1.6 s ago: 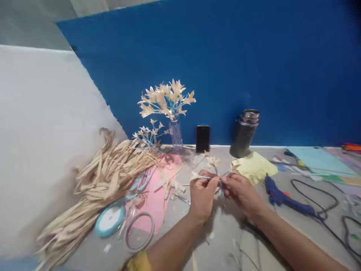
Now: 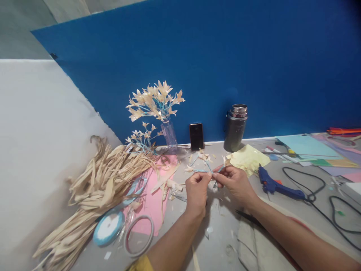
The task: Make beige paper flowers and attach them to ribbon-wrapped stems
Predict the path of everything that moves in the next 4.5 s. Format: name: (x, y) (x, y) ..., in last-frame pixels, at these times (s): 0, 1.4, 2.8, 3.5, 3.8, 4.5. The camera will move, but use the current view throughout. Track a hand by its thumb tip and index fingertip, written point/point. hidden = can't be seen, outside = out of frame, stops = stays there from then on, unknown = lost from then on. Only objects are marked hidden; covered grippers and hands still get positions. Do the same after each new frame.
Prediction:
left hand: (210, 173)/(212, 180) (215, 177)/(213, 174) (209, 174)/(207, 178) (210, 180)/(213, 180) (210, 179)/(212, 176) (214, 180)/(218, 176)
right hand: (211, 173)/(214, 174) (219, 167)/(220, 176) (208, 178)/(212, 185) (213, 181)/(218, 182) (211, 178)/(217, 179) (213, 171)/(217, 171)

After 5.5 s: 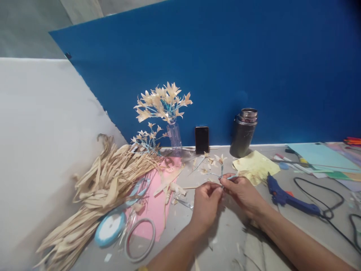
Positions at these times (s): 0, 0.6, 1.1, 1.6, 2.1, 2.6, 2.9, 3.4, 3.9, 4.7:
left hand: (222, 187)/(223, 189) (216, 186)/(215, 191) (215, 180)/(215, 181) (216, 181)/(216, 182) (223, 188)/(226, 191) (227, 193)/(220, 198) (222, 185)/(223, 185) (220, 189)/(223, 195) (217, 190)/(222, 196) (219, 185)/(222, 194)
right hand: (221, 179)/(222, 183) (212, 195)/(219, 195) (219, 183)/(222, 186) (221, 185)/(224, 188) (223, 179)/(224, 185) (218, 185)/(222, 191) (224, 179)/(225, 185) (220, 181)/(223, 188) (220, 180)/(225, 188) (218, 186)/(215, 183)

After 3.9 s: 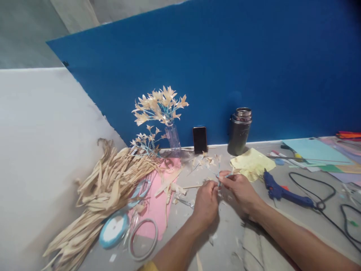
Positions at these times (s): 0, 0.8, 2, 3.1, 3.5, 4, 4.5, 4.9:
beige flower sprig with blue ribbon-wrapped stems: (217, 176) (217, 174) (195, 161) (187, 158) (206, 171) (209, 171) (206, 171) (206, 170)
left hand: (215, 187)/(221, 192) (217, 182)/(220, 191) (202, 168)/(202, 175) (190, 165)/(193, 168) (212, 176)/(213, 178) (213, 180)/(218, 180) unknown
right hand: (217, 177)/(223, 185) (216, 183)/(213, 181) (219, 178)/(219, 178) (203, 157)/(205, 152) (210, 169)/(217, 173) (212, 170)/(218, 175) (209, 173)/(209, 176) (209, 176)/(210, 180)

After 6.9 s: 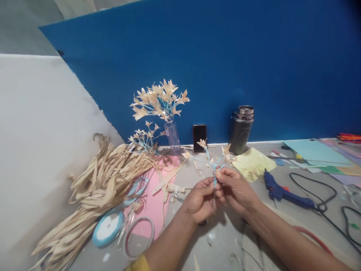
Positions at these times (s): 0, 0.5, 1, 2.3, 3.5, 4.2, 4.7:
beige flower sprig with blue ribbon-wrapped stems: (213, 166) (213, 167) (215, 164) (214, 164) (207, 166) (217, 160) (219, 156)
right hand: (214, 171)/(218, 179) (215, 172)/(219, 180) (217, 167)/(221, 175) (215, 169)/(217, 180) (209, 174)/(210, 178) (216, 167)/(216, 175) (218, 165)/(221, 172)

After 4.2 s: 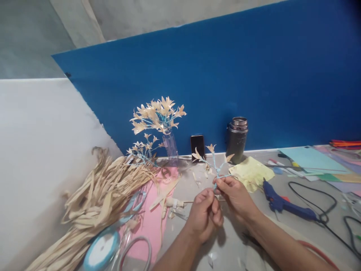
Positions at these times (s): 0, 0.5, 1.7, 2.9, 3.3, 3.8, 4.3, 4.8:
beige flower sprig with blue ribbon-wrapped stems: (216, 172) (218, 168) (222, 170) (214, 181) (190, 169) (196, 169) (201, 172) (199, 177)
left hand: (214, 191)/(217, 197) (217, 192)/(219, 198) (224, 210)/(228, 221) (221, 202)/(226, 212) (196, 176)/(197, 175) (209, 183)/(209, 182) (207, 182)/(208, 183) (201, 180)/(204, 191)
right hand: (215, 180)/(216, 187) (217, 177)/(221, 184) (226, 180)/(223, 187) (216, 192)/(220, 197) (212, 185)/(213, 191) (208, 193)/(208, 197) (207, 196)/(211, 203) (206, 200)/(210, 208)

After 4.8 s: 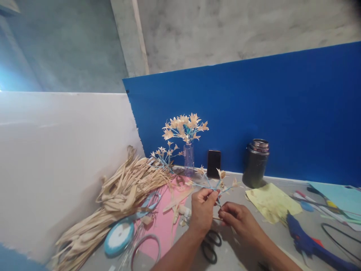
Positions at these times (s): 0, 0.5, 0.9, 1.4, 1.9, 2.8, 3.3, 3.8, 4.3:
beige flower sprig with blue ribbon-wrapped stems: (215, 187) (214, 186) (217, 185) (217, 186) (216, 186) (213, 187) (218, 181) (218, 181) (208, 179)
left hand: (218, 190)/(219, 202) (218, 191)/(219, 194) (219, 192)/(218, 191) (223, 203)/(226, 203) (221, 202)/(220, 210) (220, 199)/(222, 210) (222, 203)/(222, 204) (224, 204)/(222, 205) (220, 197)/(218, 198)
right hand: (220, 212)/(223, 222) (219, 211)/(221, 221) (220, 210)/(224, 220) (221, 210)/(222, 218) (221, 214)/(220, 220) (225, 220)/(227, 225) (223, 215)/(224, 220) (224, 217)/(228, 223) (228, 211)/(226, 218)

